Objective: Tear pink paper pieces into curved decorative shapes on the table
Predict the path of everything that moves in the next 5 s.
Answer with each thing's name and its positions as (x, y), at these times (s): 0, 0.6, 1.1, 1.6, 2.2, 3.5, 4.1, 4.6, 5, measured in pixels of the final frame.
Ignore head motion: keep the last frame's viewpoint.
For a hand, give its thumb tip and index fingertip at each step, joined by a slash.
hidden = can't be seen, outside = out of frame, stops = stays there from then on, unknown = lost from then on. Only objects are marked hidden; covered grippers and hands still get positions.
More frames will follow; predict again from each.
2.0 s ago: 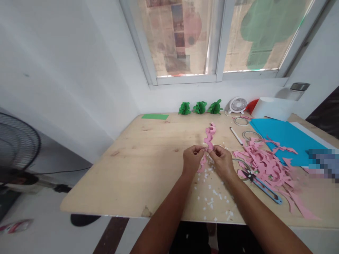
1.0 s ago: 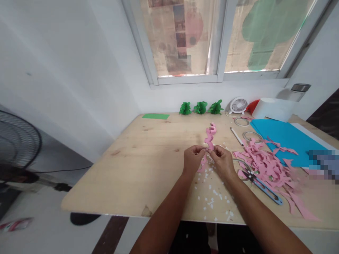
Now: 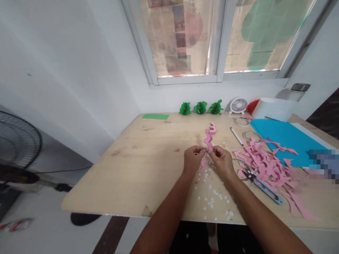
left hand: (205, 151)/(206, 151) (205, 152)/(206, 152) (204, 152)/(206, 152) (205, 152)/(207, 151) (203, 153)/(205, 153) (205, 151)/(204, 148) (204, 152)/(203, 150) (204, 154)/(205, 148) (198, 148)/(200, 148)

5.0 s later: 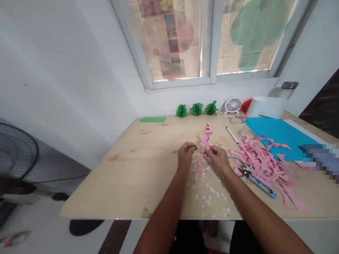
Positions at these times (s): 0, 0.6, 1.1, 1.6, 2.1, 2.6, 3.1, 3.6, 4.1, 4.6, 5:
curvy pink paper cutout: (206, 142) (210, 141) (211, 141) (209, 142) (202, 144) (201, 145) (201, 145) (199, 147) (198, 151) stops
curvy pink paper cutout: (199, 165) (199, 165) (202, 162) (199, 158) (196, 150) (189, 147) (193, 147) (195, 147) (195, 146) (194, 146) (197, 147)
left hand: (194, 148)/(196, 148) (195, 155)/(197, 155) (200, 165)/(199, 163) (198, 157)/(198, 157) (196, 151)/(196, 148) (190, 146)/(191, 145) (193, 148)/(193, 148) (194, 150)/(195, 148) (196, 150)/(196, 149) (195, 149)/(195, 148) (199, 151)/(199, 150)
right hand: (205, 151)/(210, 156) (209, 147)/(212, 153) (210, 148)/(213, 153) (208, 147)/(211, 153) (203, 152)/(205, 155) (201, 153)/(204, 158) (201, 154)/(208, 159) (201, 156)/(209, 160) (199, 158)/(208, 161) (198, 159)/(204, 163) (205, 151)/(202, 150)

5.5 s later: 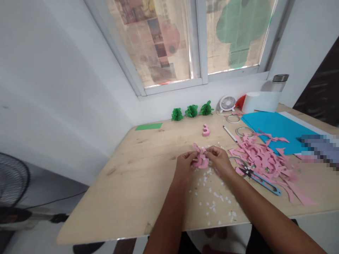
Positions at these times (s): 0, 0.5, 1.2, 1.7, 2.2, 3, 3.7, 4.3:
curvy pink paper cutout: (203, 158) (204, 161) (204, 162) (206, 164) stops

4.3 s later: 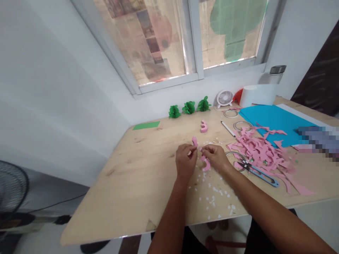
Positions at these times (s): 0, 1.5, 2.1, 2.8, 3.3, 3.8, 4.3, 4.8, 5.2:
curvy pink paper cutout: (205, 160) (205, 159) (207, 157) (208, 156) (207, 155) (207, 155) (203, 152) (203, 151) (205, 150)
curvy pink paper cutout: (195, 144) (194, 145) (194, 146) (198, 146) (201, 154) (202, 153) (197, 149) (193, 145) (196, 150)
left hand: (196, 151)/(197, 149) (192, 152)/(195, 149) (194, 151)/(195, 151) (196, 154)/(198, 150) (199, 153)/(202, 152) (202, 154)/(203, 155) (198, 152)/(199, 153) (194, 151)/(196, 148) (195, 152)/(198, 150)
right hand: (202, 152)/(202, 156) (202, 150)/(201, 152) (204, 146)/(205, 149) (206, 145)/(206, 147) (206, 145)/(206, 145) (206, 146)/(205, 146) (203, 148)/(202, 148) (204, 148)/(205, 153) (205, 148)/(206, 153)

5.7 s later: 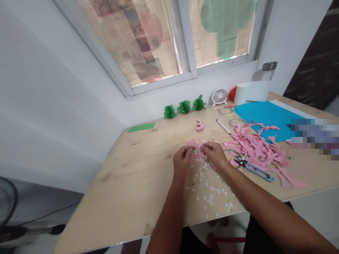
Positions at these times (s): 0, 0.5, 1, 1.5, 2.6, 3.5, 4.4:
curvy pink paper cutout: (200, 150) (201, 150) (196, 154) (194, 160) (195, 160) (194, 155) (196, 155)
curvy pink paper cutout: (192, 151) (187, 152) (184, 158) (178, 167) (180, 170) hidden hidden
left hand: (192, 150)/(194, 149) (187, 151)/(188, 148) (185, 156)/(181, 150) (177, 167)/(178, 164) (175, 169)/(176, 168) (194, 160)/(195, 159) (193, 160)/(195, 159)
right hand: (201, 148)/(202, 152) (202, 148)/(203, 152) (196, 154)/(196, 155) (195, 159)/(194, 160) (196, 158)/(195, 160) (196, 157)/(196, 161) (196, 156)/(196, 162)

